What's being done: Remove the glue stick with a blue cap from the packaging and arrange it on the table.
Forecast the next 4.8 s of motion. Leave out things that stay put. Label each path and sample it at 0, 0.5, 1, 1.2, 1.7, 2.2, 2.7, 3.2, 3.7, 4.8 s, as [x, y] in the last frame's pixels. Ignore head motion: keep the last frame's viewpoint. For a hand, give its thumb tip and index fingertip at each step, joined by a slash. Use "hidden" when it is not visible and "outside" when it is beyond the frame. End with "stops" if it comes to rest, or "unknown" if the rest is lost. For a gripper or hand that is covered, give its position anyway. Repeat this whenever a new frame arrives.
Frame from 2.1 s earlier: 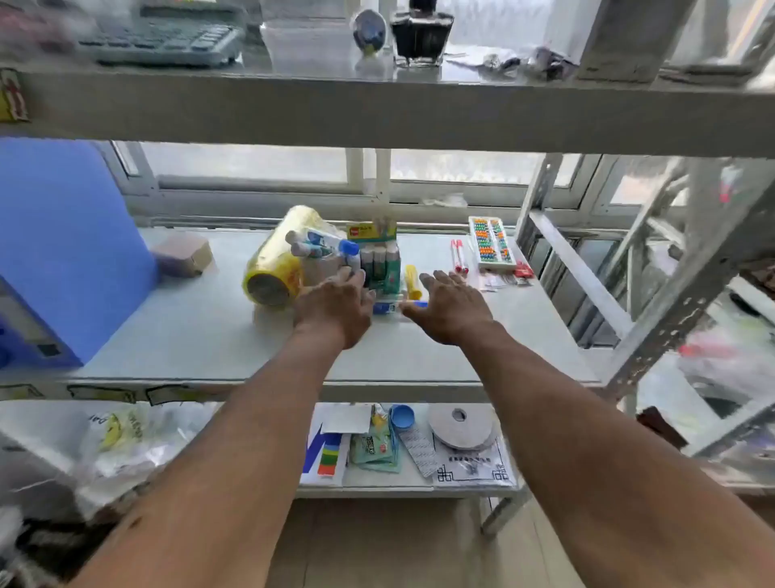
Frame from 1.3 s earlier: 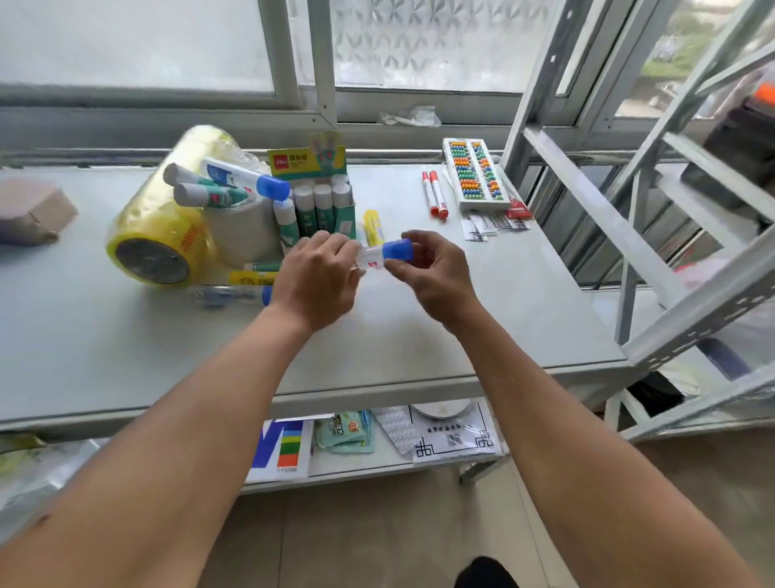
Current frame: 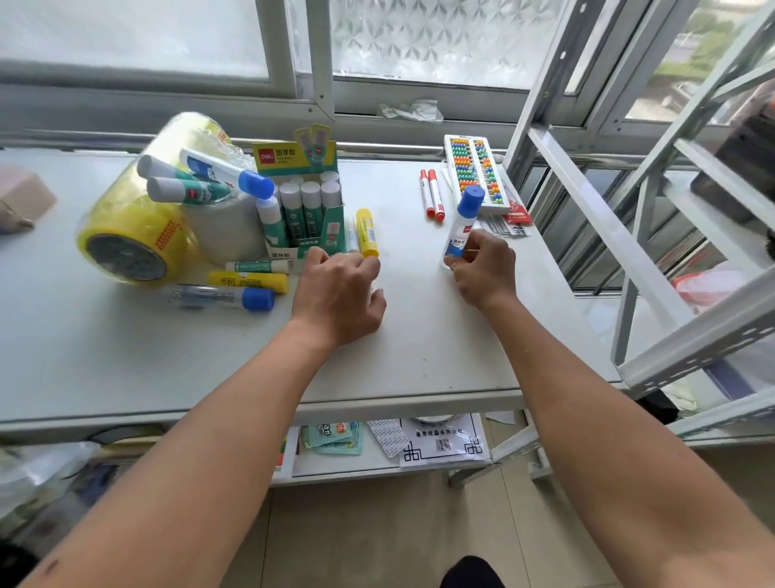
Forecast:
blue-capped glue stick: [220, 297] [267, 295] [262, 285] [300, 247] [453, 249] [498, 237] [491, 229] stops
blue-capped glue stick: [228, 173] [228, 173] [228, 173] [228, 173] [228, 173] [228, 173] [228, 173] [228, 173] [243, 180] [511, 257]
left hand: [376, 290]/[363, 283] [254, 294]/[258, 279] [244, 295]/[240, 282] [296, 256]/[286, 241] [460, 269]/[457, 244] [458, 260]/[445, 236] [467, 258]/[454, 244] [413, 242]/[406, 229] [203, 162]/[209, 149] [509, 280]/[491, 263]
right hand: [446, 258]/[458, 240] [384, 264]/[396, 253] [256, 292]/[263, 261] [307, 281]/[314, 249] [434, 277]/[444, 261] [468, 263]/[493, 253] [463, 267]/[480, 258] [413, 261]/[443, 253] [241, 195]/[261, 174] [490, 289]/[496, 268]

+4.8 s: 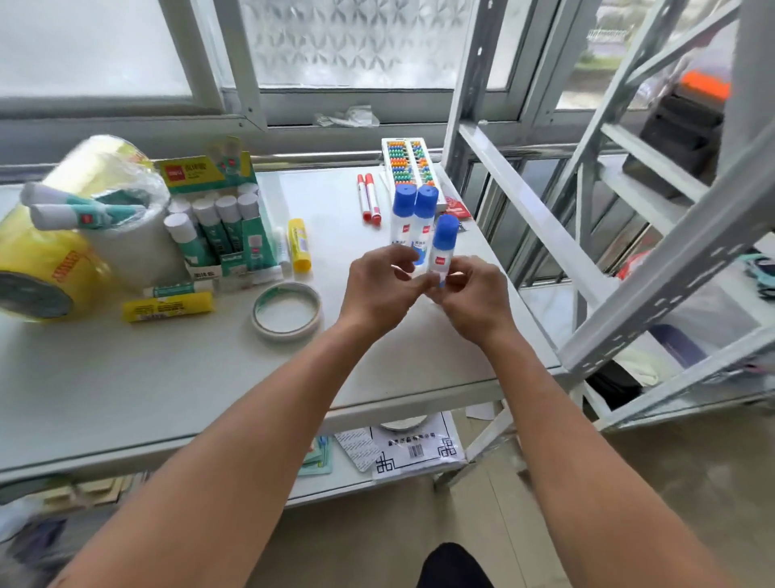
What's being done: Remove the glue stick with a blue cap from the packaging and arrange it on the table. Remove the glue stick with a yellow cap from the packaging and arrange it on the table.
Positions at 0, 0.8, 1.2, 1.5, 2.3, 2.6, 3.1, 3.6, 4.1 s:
blue-capped glue stick: [441, 252] [443, 228] stops
yellow glue stick: [167, 307] [167, 307] [167, 307] [197, 301] [187, 297] [235, 241] [332, 255] [350, 248] [351, 242]
yellow glue stick: [299, 245] [299, 245] [299, 245] [299, 245] [296, 241] [325, 237] [379, 243] [380, 253] [374, 243]
left hand: [438, 276]/[420, 261] [389, 267]/[369, 245] [276, 270]/[277, 270] [184, 299]/[186, 292] [182, 308]/[176, 288] [238, 249]/[227, 237] [345, 263]/[332, 251] [358, 271]/[358, 259] [359, 262]/[359, 249]
right hand: [424, 287]/[428, 265] [434, 279]/[451, 275] [296, 286]/[308, 273] [228, 318]/[238, 316] [294, 259]/[314, 248] [335, 257]/[340, 250] [347, 267]/[364, 259] [366, 277]/[377, 274] [364, 264]/[383, 261]

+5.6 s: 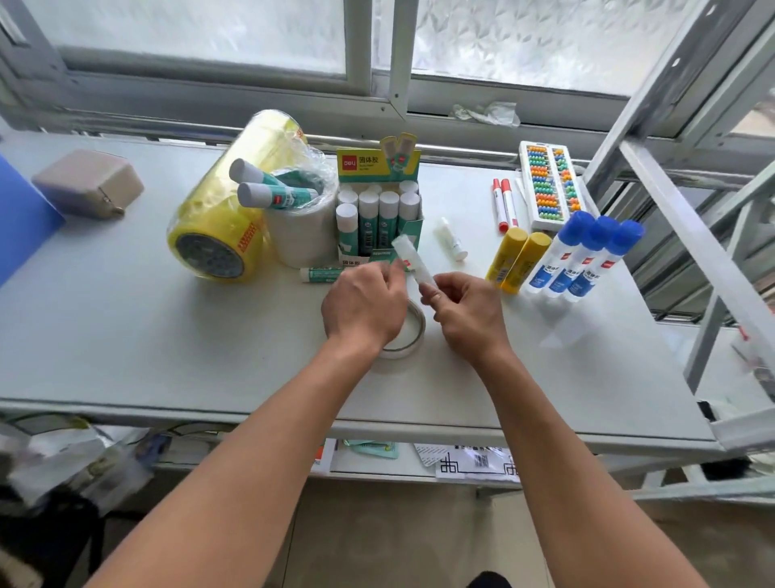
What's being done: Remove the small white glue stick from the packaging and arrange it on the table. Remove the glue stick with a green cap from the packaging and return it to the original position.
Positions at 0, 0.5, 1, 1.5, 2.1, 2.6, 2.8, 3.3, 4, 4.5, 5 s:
small white glue stick: [414, 263] [402, 250] [400, 255] [432, 259] [441, 267] [457, 259] [459, 259] [454, 265] stops
small white glue stick: [452, 239] [460, 223] [466, 247] [471, 271] [477, 265] stops
small green glue stick: [323, 275] [323, 275] [323, 275] [323, 275] [323, 275] [323, 275] [323, 275] [323, 275] [332, 283] [313, 291] [337, 283]
large green glue stick with white cap: [276, 196] [276, 196] [276, 196] [276, 196] [276, 196] [276, 196] [276, 196] [276, 196] [276, 196] [259, 197] [396, 176]
left hand: [395, 256]/[392, 288] [406, 263]/[398, 271] [410, 268]/[395, 258] [438, 270]/[423, 258] [445, 277]/[427, 269] [453, 272]/[439, 266] [452, 272]/[441, 275] [399, 263]/[393, 264] [317, 287]/[312, 281] [307, 285]/[298, 278] [336, 280]/[323, 273]
right hand: [420, 282]/[421, 287] [436, 262]/[458, 219] [435, 282]/[448, 260] [452, 282]/[472, 275] [462, 273]/[475, 280] [467, 276]/[473, 286] [469, 275]/[472, 286] [457, 292]/[473, 289] [346, 296]/[355, 277] [251, 219]/[247, 173] [404, 167]/[414, 150]

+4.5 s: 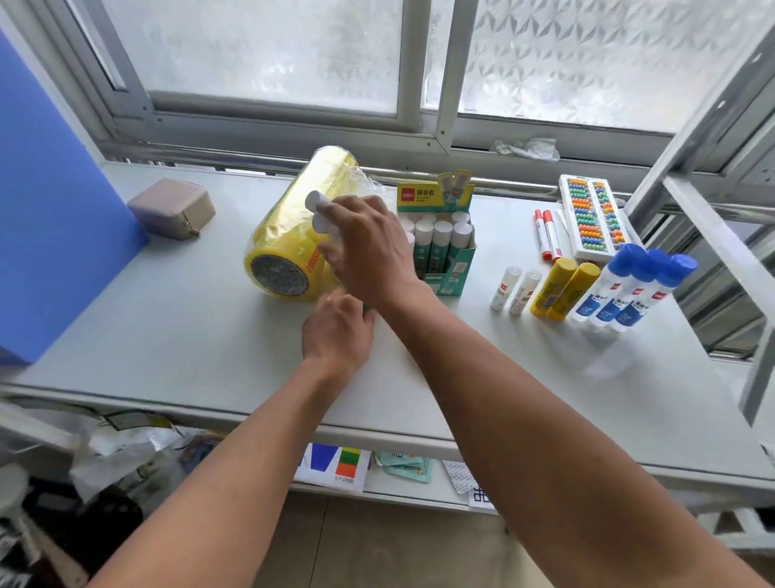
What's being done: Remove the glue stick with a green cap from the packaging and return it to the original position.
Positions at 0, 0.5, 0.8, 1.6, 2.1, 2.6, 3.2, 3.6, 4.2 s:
small green glue stick: [367, 310] [390, 303] [389, 303] [385, 306] [385, 306] [391, 302] [399, 298] [399, 301] [430, 257]
large green glue stick with white cap: [329, 224] [459, 208] [438, 242] [422, 255] stops
large green glue stick with white cap: [317, 201] [317, 201] [317, 201] [317, 201] [347, 211] [463, 201] [444, 247] [441, 251] hidden
left hand: [365, 305]/[356, 298] [392, 301]/[378, 294] [391, 300]/[376, 287] [328, 232]/[290, 215] [337, 200]/[321, 182] [421, 199]/[412, 173] [401, 298]/[388, 284] [400, 301]/[391, 294] [440, 246]/[436, 234]
right hand: [324, 243]/[323, 203] [469, 201]/[478, 187] [437, 229]/[444, 215] [480, 237]/[470, 225] [428, 243]/[420, 222] [457, 215]/[478, 153] [434, 245]/[451, 229] [436, 238]/[450, 242] [444, 231]/[446, 217]

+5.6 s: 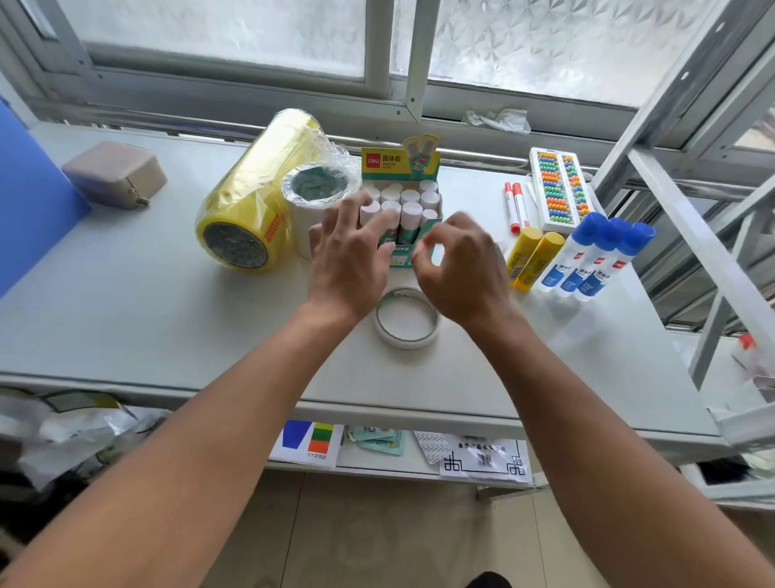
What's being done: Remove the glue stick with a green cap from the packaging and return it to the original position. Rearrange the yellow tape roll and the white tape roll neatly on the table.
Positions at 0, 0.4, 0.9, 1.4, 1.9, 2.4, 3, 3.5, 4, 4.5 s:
thin white tape roll: [407, 318] [372, 313] [309, 174] [315, 184] stops
long stack of yellow tape rolls: [258, 192] [258, 192] [258, 192] [260, 181] [257, 187] [202, 131] [198, 152] stops
green and yellow glue stick display box: [401, 206] [401, 206] [401, 206] [401, 206] [401, 206] [401, 206] [401, 206] [403, 214] [419, 229] [418, 228]
left hand: [388, 246]/[390, 212] [362, 240]/[356, 235] [293, 175]/[299, 159] [261, 181]/[232, 152] [284, 200]/[241, 201] [259, 210]/[180, 169] [310, 275]/[275, 234] [374, 281]/[372, 252] [363, 258]/[352, 235] [339, 207]/[326, 204]
right hand: [416, 245]/[421, 247] [366, 323]/[369, 323] [313, 186]/[313, 191] [316, 183]/[327, 160] [371, 197]/[370, 200] [397, 213]/[394, 207] [432, 231]/[441, 202] [450, 228]/[436, 224] [452, 236]/[454, 219] [443, 232]/[450, 209]

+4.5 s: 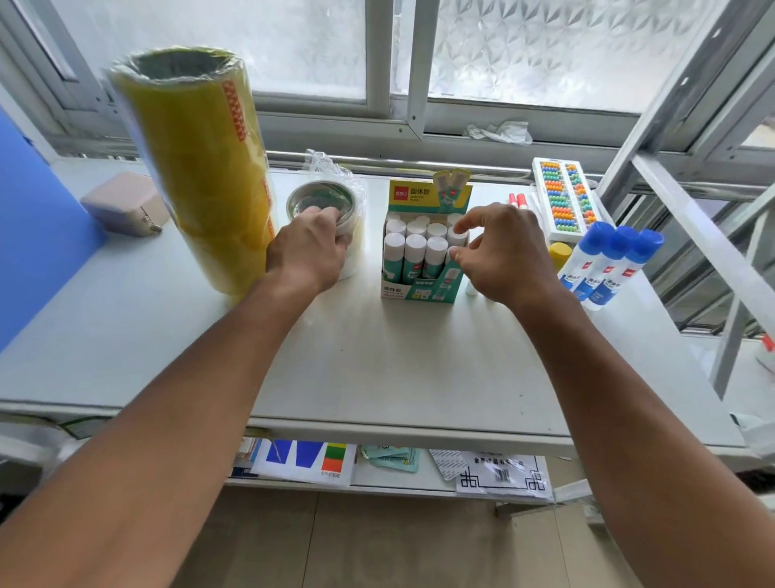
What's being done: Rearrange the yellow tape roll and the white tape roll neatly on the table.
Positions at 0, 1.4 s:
thin white tape roll: [321, 202] [330, 219]
wrapped stack of white tape rolls: [328, 233] [341, 256]
left hand: [345, 227]/[332, 224] [278, 256]/[190, 230]

